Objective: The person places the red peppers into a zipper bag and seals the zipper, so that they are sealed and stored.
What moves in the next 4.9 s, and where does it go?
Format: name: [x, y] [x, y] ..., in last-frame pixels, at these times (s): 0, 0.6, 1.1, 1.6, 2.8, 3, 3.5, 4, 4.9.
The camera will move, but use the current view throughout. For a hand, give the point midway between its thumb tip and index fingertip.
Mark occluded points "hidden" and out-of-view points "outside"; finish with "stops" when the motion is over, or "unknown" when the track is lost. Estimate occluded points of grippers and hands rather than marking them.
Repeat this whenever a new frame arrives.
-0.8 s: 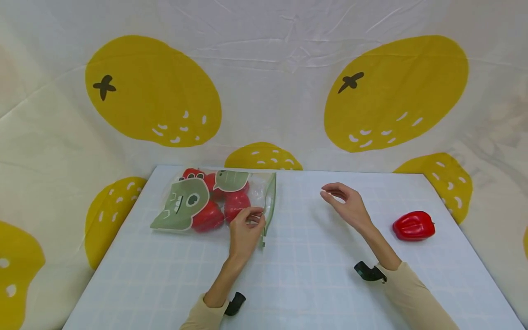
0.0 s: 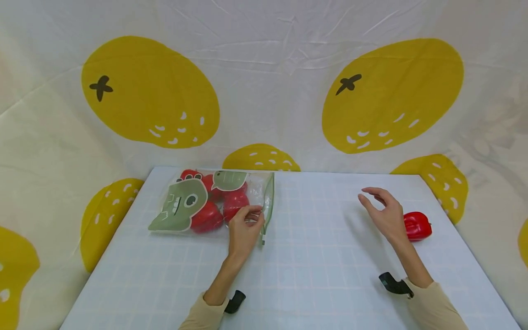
red bell pepper: [413, 226] [413, 226] [413, 226] [410, 227] [388, 210] [382, 206] [360, 198] [337, 193] [297, 195]
right hand: [364, 194] [401, 205] [423, 217] [424, 221] [403, 204] [397, 200] [373, 192] [347, 188] [304, 189]

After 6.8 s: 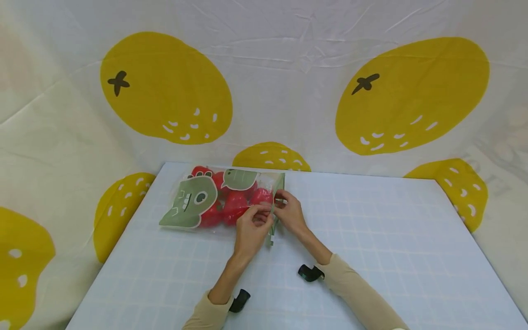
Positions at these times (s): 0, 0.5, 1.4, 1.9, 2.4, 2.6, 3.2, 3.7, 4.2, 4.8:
left hand: [271, 215] [271, 214] [273, 216] [273, 216] [269, 225] [268, 231] [266, 249] [270, 258] [276, 256] [275, 254]
right hand: [270, 201] [269, 202] [268, 203] [277, 200] [286, 203] [288, 206] [286, 223] [281, 237] [271, 248] [270, 247]

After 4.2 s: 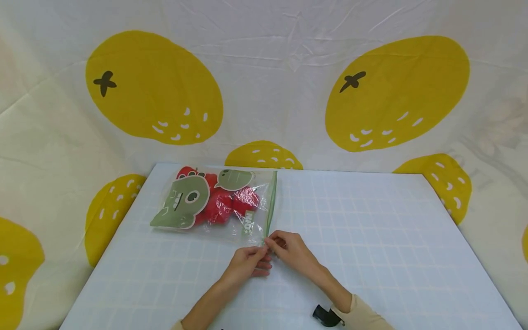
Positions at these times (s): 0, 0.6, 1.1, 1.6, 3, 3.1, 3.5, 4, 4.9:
right hand: [264, 245] [263, 244] [265, 238] [267, 229] [270, 199] [269, 198] [270, 190] [271, 178] [272, 166]

